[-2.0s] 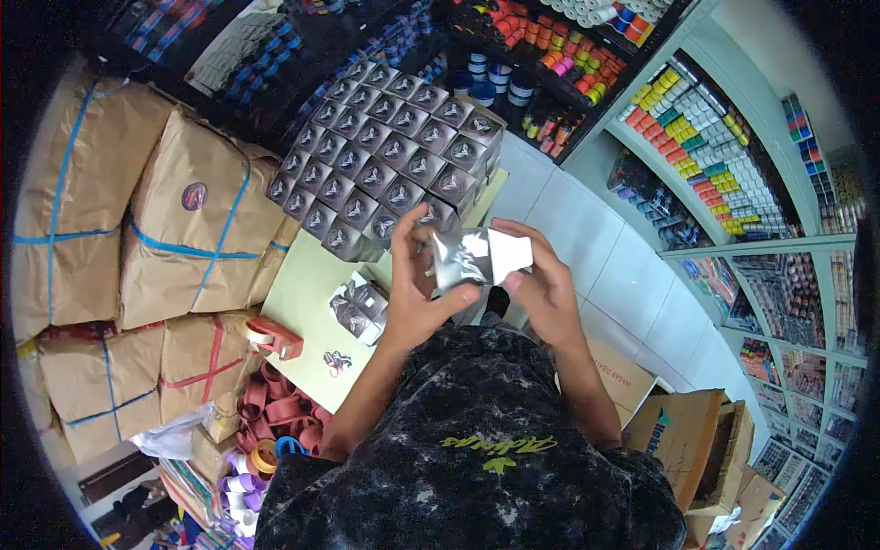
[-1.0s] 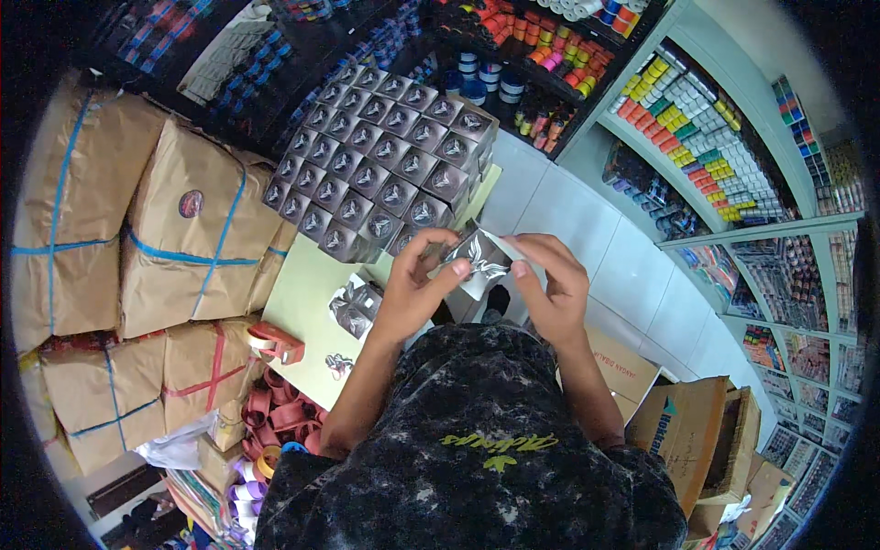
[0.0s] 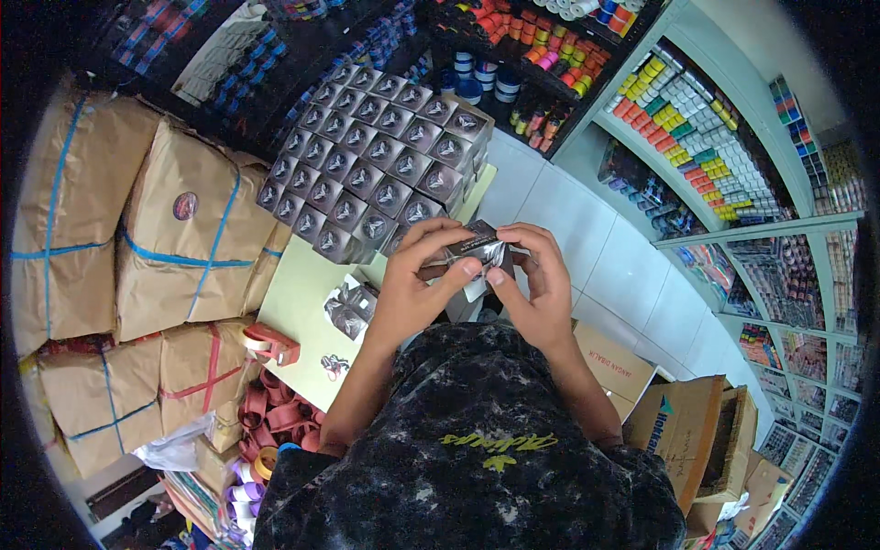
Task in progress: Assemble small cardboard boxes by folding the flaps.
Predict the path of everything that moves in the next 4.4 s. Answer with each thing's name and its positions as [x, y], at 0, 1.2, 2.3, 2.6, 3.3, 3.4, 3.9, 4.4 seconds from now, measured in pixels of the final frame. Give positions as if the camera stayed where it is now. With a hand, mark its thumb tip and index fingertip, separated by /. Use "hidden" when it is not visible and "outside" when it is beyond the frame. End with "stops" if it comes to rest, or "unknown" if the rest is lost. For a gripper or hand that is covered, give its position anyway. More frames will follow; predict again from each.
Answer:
small grey printed cardboard box: [478, 256] [475, 258] [481, 263] [482, 270] [482, 278] [486, 279] [452, 280] [414, 289]
left hand: [472, 265]/[470, 238] [474, 269]/[468, 239] [479, 273]/[474, 242] [481, 278]/[478, 245] [482, 279]/[478, 249] [484, 284]/[480, 250] [450, 301]/[443, 262] [402, 319]/[376, 260]
right hand: [491, 275]/[503, 235] [498, 271]/[500, 245] [502, 271]/[502, 220] [492, 280]/[482, 235] [490, 286]/[486, 243] [490, 289]/[486, 245] [468, 303]/[461, 249] [436, 314]/[423, 253]

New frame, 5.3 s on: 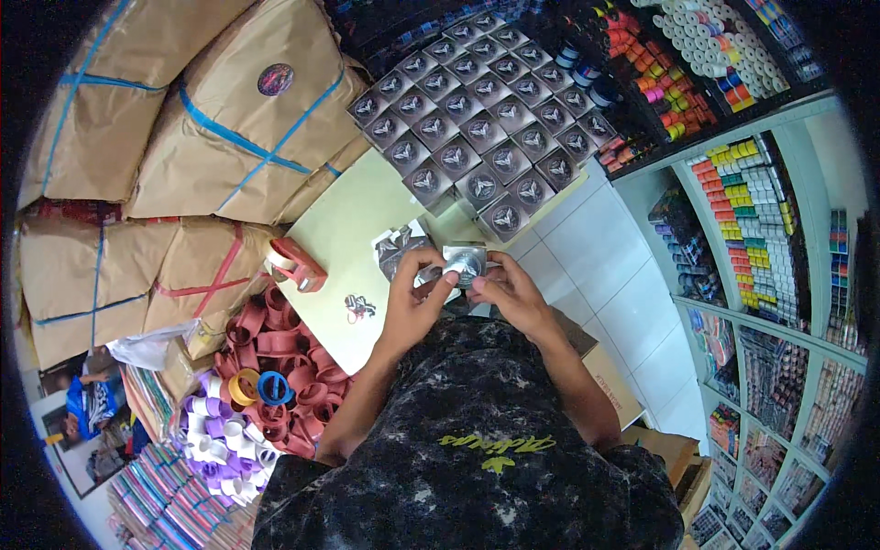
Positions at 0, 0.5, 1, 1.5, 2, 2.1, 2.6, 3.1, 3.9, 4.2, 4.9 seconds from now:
small grey printed cardboard box: [463, 265] [460, 256] [457, 238] [451, 221] stops
grey printed cardboard box blank with white flaps: [399, 250] [399, 250] [399, 250] [399, 250] [399, 250] [399, 250] [407, 262] [407, 267] [406, 272] [429, 272] [522, 242]
left hand: [455, 280]/[444, 261] [455, 267]/[439, 242] [453, 246]/[438, 240] [449, 236]/[439, 242] [401, 240]/[400, 234] [384, 249]/[382, 244] [389, 276]/[386, 273] [380, 281]/[380, 275] [374, 276]/[370, 272] [392, 281]/[392, 235] [437, 204]/[483, 170]
right hand: [479, 278]/[480, 257] [478, 263]/[469, 268] [477, 249]/[467, 251] [466, 250]/[462, 241] [469, 248]/[465, 235] [470, 251]/[465, 239] [438, 272]/[442, 255] [436, 273]/[440, 257] [439, 278]/[440, 268] [473, 264]/[471, 251] [545, 290]/[542, 271]

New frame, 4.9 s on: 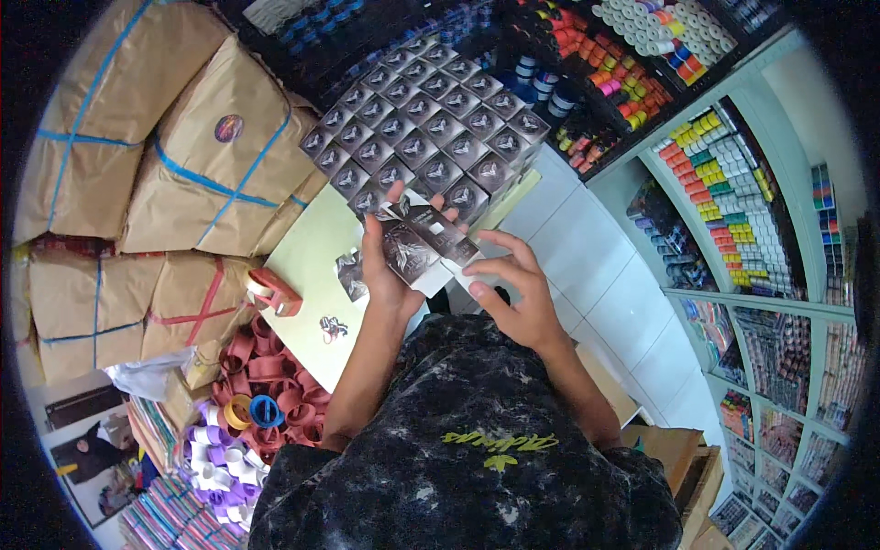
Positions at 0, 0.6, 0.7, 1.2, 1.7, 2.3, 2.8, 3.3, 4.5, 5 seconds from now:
grey printed cardboard box blank with white flaps: [421, 241] [476, 241] [482, 245] [495, 245] [486, 253] [480, 250] [482, 250] [479, 259] [477, 256] [451, 241]
left hand: [358, 219]/[406, 184] [479, 237]/[438, 184] [505, 254]/[449, 186] [503, 263]/[497, 246] [488, 253]/[489, 251] [484, 259]/[482, 251] [492, 283]/[479, 231] [498, 299]/[479, 228] [470, 284]/[477, 221] [412, 218]/[462, 204]
right hand: [478, 289]/[472, 271] [496, 283]/[508, 271] [503, 272]/[513, 256] [522, 257]/[522, 234] [513, 259]/[515, 256] [515, 253]/[508, 251] [513, 267]/[536, 212] [508, 274]/[520, 258] [523, 271]/[528, 210] [499, 276]/[502, 240]

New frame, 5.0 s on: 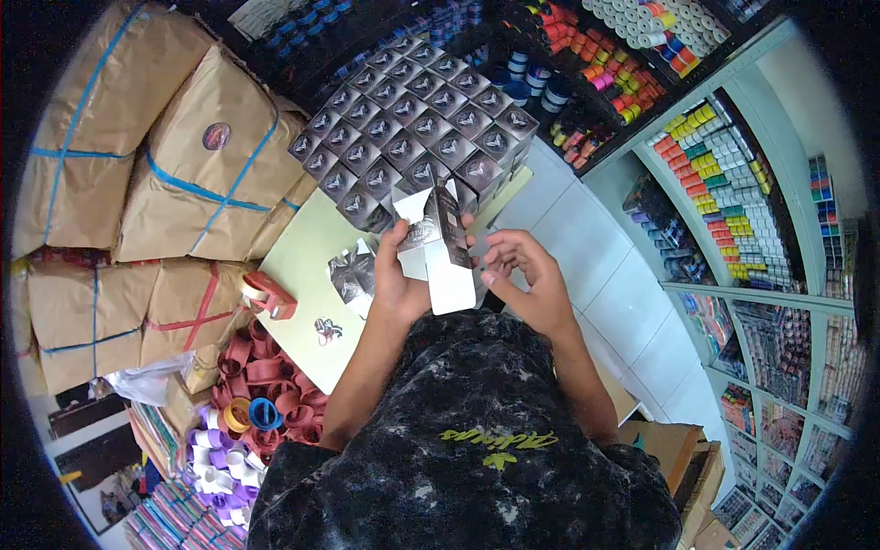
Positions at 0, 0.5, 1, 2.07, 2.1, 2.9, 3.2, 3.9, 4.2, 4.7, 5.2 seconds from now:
grey printed cardboard box blank with white flaps: [437, 242] [442, 247] [437, 252] [346, 253] [341, 252] [242, 298] [242, 301] [375, 259] [420, 274] [453, 280] [480, 280]
left hand: [398, 220]/[449, 204] [412, 230]/[453, 212] [416, 241]/[452, 219] [318, 249]/[360, 210] [307, 247]/[347, 208] [215, 300]/[226, 269] [216, 303]/[227, 274] [385, 307]/[365, 226] [425, 321]/[415, 229] [453, 313]/[456, 224] [477, 320]/[497, 230]
right hand: [487, 277]/[490, 240] [480, 280]/[480, 255] [475, 289]/[474, 257] [460, 281]/[458, 276] [460, 280]/[457, 275] [351, 315]/[351, 313] [344, 307]/[338, 301] [426, 251]/[412, 239] [470, 251]/[459, 235] [498, 258]/[494, 251] [504, 268]/[507, 260]

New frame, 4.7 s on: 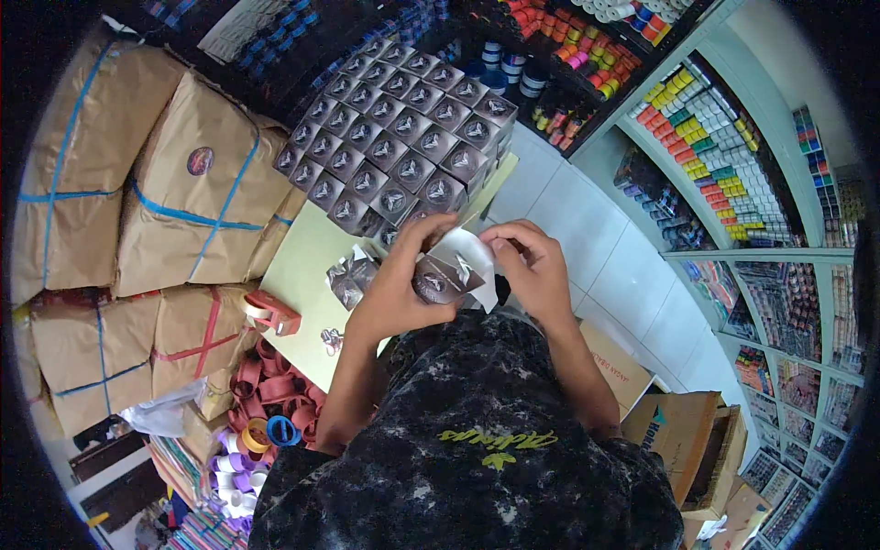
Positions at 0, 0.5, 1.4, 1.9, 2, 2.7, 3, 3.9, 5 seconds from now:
grey printed cardboard box blank with white flaps: [451, 272] [478, 269] [478, 254] [474, 254] [474, 254] [471, 279] [474, 291] [473, 296] [470, 273]
left hand: [456, 305]/[448, 216] [480, 309]/[488, 216] [479, 287]/[468, 227] [484, 295]/[471, 226] [486, 296]/[473, 230] [452, 276]/[463, 242] [460, 299]/[477, 252] [453, 297]/[477, 241] [437, 271]/[465, 225]
right hand: [494, 245]/[488, 238] [501, 254]/[502, 245] [515, 255]/[493, 250] [499, 265]/[494, 266] [500, 263]/[494, 265] [506, 259]/[499, 218] [496, 266]/[480, 231] [497, 269]/[485, 226] [528, 261]/[504, 228]

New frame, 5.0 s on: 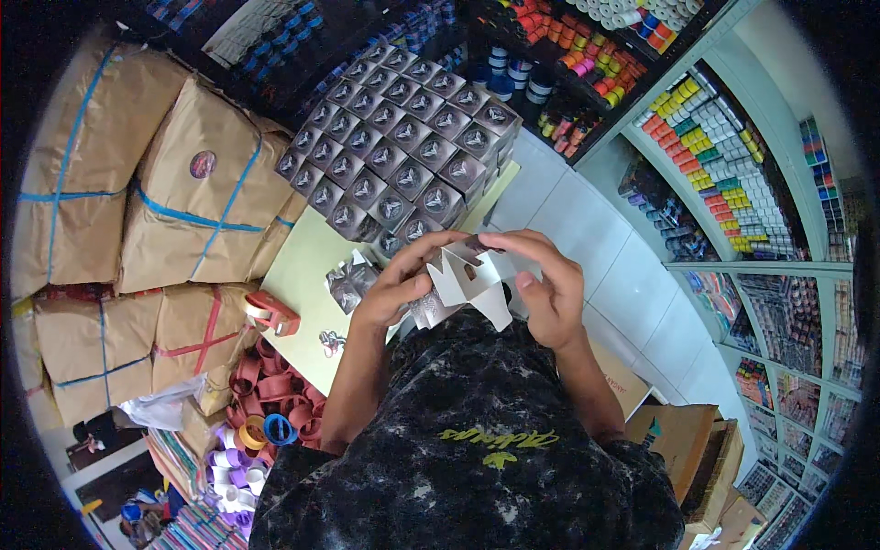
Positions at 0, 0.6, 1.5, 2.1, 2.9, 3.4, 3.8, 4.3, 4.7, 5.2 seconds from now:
grey printed cardboard box blank with white flaps: [461, 285] [466, 287] [472, 305] [473, 304] [493, 314] [520, 248] [531, 230] [517, 236] [506, 245] [470, 258]
left hand: [427, 282]/[460, 236] [435, 300]/[462, 236] [448, 352]/[468, 252] [461, 349]/[469, 254] [458, 353]/[488, 266] [457, 232]/[452, 199] [456, 214]/[487, 207] [488, 236]/[499, 216] [481, 251]/[490, 225] [436, 260]/[451, 230]
right hand: [517, 274]/[494, 241] [507, 278]/[496, 254] [500, 293]/[493, 263] [511, 298]/[499, 282] [508, 294]/[518, 282] [553, 224]/[556, 228] [571, 201]/[570, 203] [546, 211]/[558, 193] [532, 230]/[547, 206] [507, 256]/[514, 223]

